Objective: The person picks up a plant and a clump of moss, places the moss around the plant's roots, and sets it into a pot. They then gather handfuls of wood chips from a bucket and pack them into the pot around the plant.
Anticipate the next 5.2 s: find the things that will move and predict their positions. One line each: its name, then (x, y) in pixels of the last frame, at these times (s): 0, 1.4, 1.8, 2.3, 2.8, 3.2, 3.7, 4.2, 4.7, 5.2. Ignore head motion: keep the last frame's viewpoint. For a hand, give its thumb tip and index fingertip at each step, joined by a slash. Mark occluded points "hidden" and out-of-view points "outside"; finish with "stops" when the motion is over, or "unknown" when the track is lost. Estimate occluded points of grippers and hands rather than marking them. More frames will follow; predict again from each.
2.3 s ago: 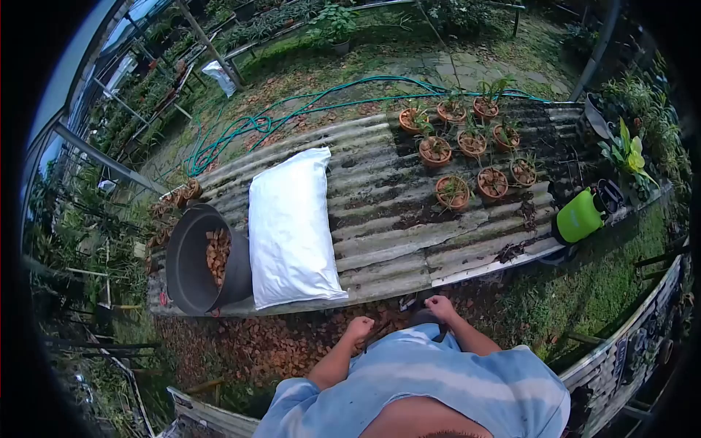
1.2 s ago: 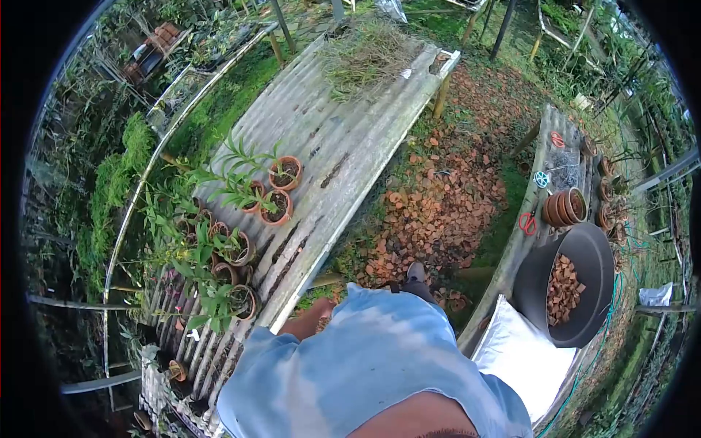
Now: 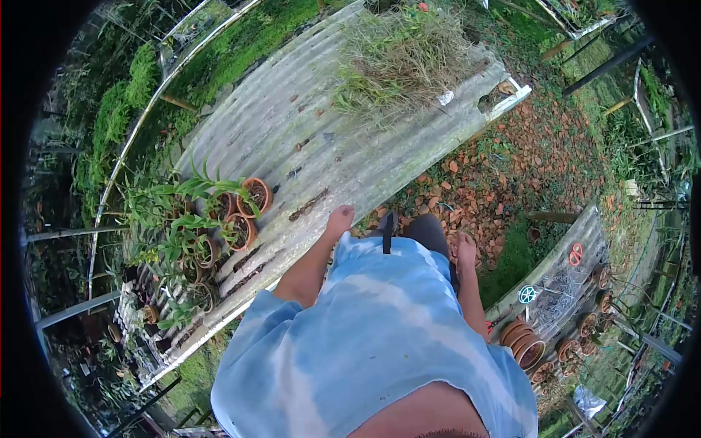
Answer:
leafy green orchid bunch: (356, 96) (342, 104) (308, 92) (280, 66) (315, 67) (295, 84) (263, 94) (242, 107) (251, 104) (245, 105)
left hand: (352, 212)/(351, 207) (342, 121)/(337, 125) (319, 103)/(315, 105) (298, 84)/(296, 79) (311, 100)/(308, 97) (307, 107)/(286, 102) (286, 104)/(289, 101) (262, 109)/(269, 106) (277, 113)/(286, 109) (276, 114)/(287, 114)
right hand: (460, 231)/(453, 232) (406, 118)/(403, 120) (395, 123)/(392, 125) (353, 99)/(361, 85) (337, 109)/(350, 92) (328, 104)/(343, 94) (325, 106)/(326, 100) (332, 125)/(336, 114) (304, 118)/(314, 96) (301, 121)/(312, 103)

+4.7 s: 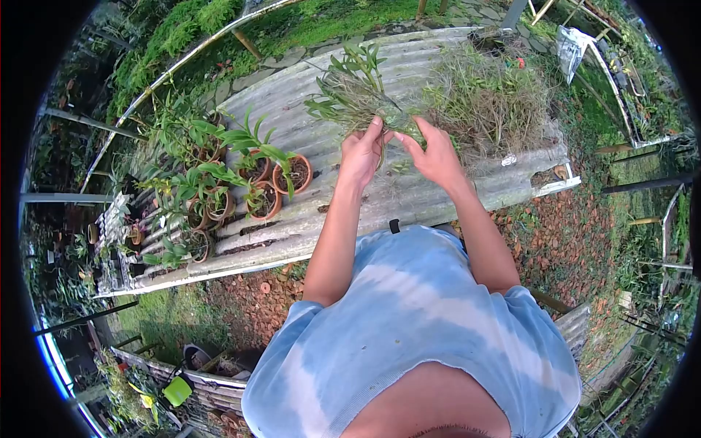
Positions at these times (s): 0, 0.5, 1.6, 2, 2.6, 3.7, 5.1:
leafy green orchid bunch: (356, 96) (351, 95) (373, 99) (378, 95) (385, 106) (369, 147) (367, 151)
left hand: (375, 117)/(383, 116) (373, 118)/(382, 122) (385, 126)/(386, 121) (379, 117)/(383, 114) (385, 126)/(382, 122) (384, 160)/(371, 148) (452, 137)/(445, 134)
right hand: (400, 137)/(416, 118) (398, 139)/(411, 124) (392, 129)/(406, 106) (392, 122)/(407, 108) (397, 121)/(410, 114) (452, 177)/(452, 178) (458, 123)/(451, 124)

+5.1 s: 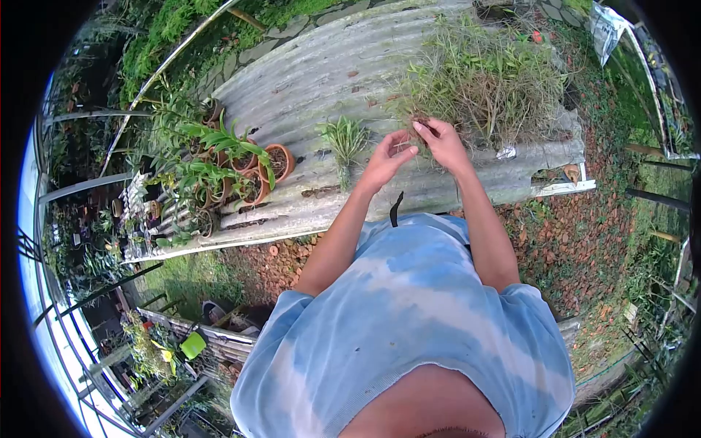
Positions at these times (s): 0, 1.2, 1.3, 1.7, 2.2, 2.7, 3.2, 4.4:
brown moss clump: (421, 124) (376, 140) (367, 141) (288, 159) hidden hidden hidden hidden
left hand: (408, 141)/(406, 135) (377, 149)/(379, 135) (368, 151)/(367, 138) (298, 160)/(291, 158) (331, 151)/(321, 143) (408, 153)/(402, 147) (429, 119)/(423, 123) (393, 107)/(399, 104)
right hand: (417, 125)/(412, 124) (374, 154)/(383, 129) (362, 157)/(376, 131) (352, 159)/(352, 150) (397, 146)/(409, 135) (425, 152)/(430, 154) (422, 167)/(423, 161) (454, 128)/(460, 124)

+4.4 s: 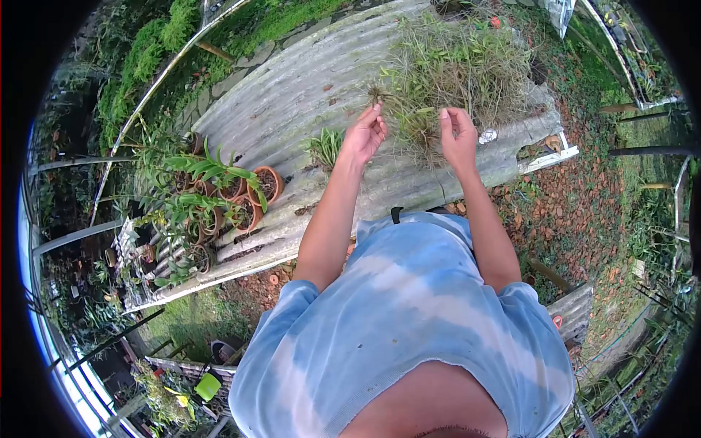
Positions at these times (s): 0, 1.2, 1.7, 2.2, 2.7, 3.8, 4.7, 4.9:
thin plant sprig: hidden hidden (364, 104) (361, 116) (321, 119) (337, 103) (328, 78) (312, 91)
long-stemmed orchid with brown roots: (414, 118) (414, 118) (414, 118) (409, 116) (401, 98) (365, 122) (398, 92) (375, 92)
left hand: (375, 106)/(379, 103) (383, 124)/(370, 80) (380, 125)/(375, 120) (370, 140)/(366, 139) (339, 134)/(341, 133) (356, 129)/(356, 116) (347, 104)/(348, 97) (330, 121)/(330, 111)
right hand: (437, 115)/(441, 111) (454, 104)/(440, 106) (439, 113)/(439, 112) (409, 141)/(421, 132) (414, 87)/(411, 87) (394, 123)/(381, 116) (416, 83)/(413, 83) (396, 83)/(401, 82)

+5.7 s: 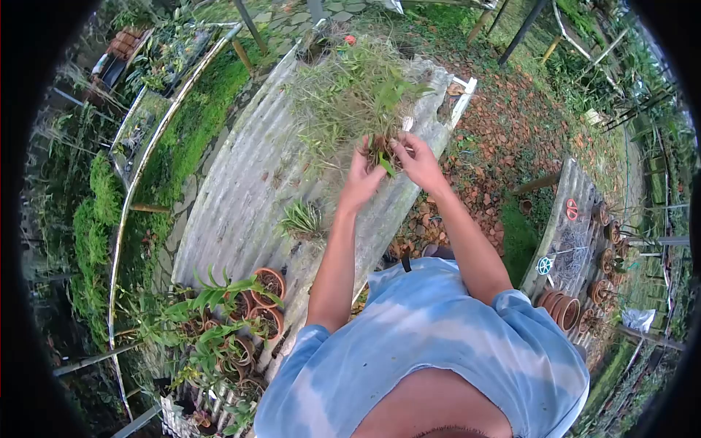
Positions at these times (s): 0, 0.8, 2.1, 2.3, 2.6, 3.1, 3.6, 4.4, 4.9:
long-stemmed orchid with brown roots: (381, 131) (542, 256) (567, 310) (568, 308) (562, 316) (541, 328) (574, 322) stops
left hand: (387, 160)/(375, 133) (521, 265)/(523, 257) (560, 301)/(563, 299) (557, 304)/(561, 302) (551, 316)/(559, 311) (531, 334)/(542, 327) (564, 332)/(569, 322) (572, 318)/(578, 313) (573, 319)/(577, 316)
right hand: (392, 142)/(391, 144) (535, 265)/(531, 265) (566, 317)/(563, 314) (564, 316)/(562, 313) (559, 322)/(558, 321) (540, 335)/(535, 333) (569, 331)/(565, 330) (572, 328)/(571, 330) (572, 327)/(571, 327)

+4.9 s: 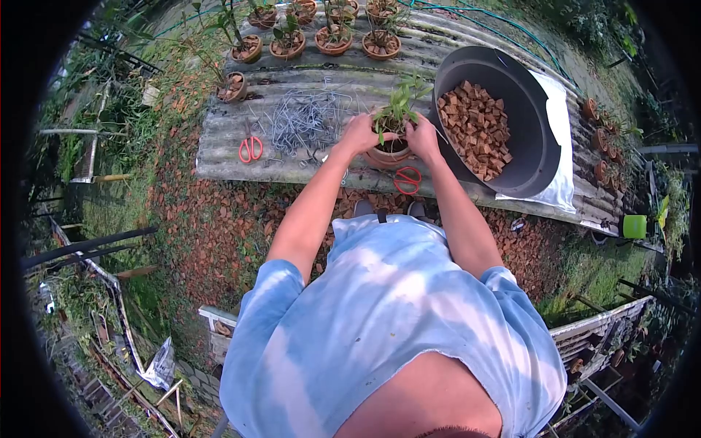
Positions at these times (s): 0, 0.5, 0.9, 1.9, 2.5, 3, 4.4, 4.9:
left hand: (396, 137)/(387, 115) (388, 138)/(379, 114) (378, 140)/(379, 123) (383, 134)/(386, 117) (374, 125)/(371, 121) (375, 120)/(375, 114) (503, 152)/(502, 147) (458, 144)/(449, 133)
right hand: (406, 121)/(407, 117) (401, 135)/(400, 112) (399, 138)/(401, 112) (399, 138)/(401, 121) (405, 136)/(410, 119) (399, 126)/(408, 108) (499, 144)/(494, 143) (479, 142)/(481, 127)

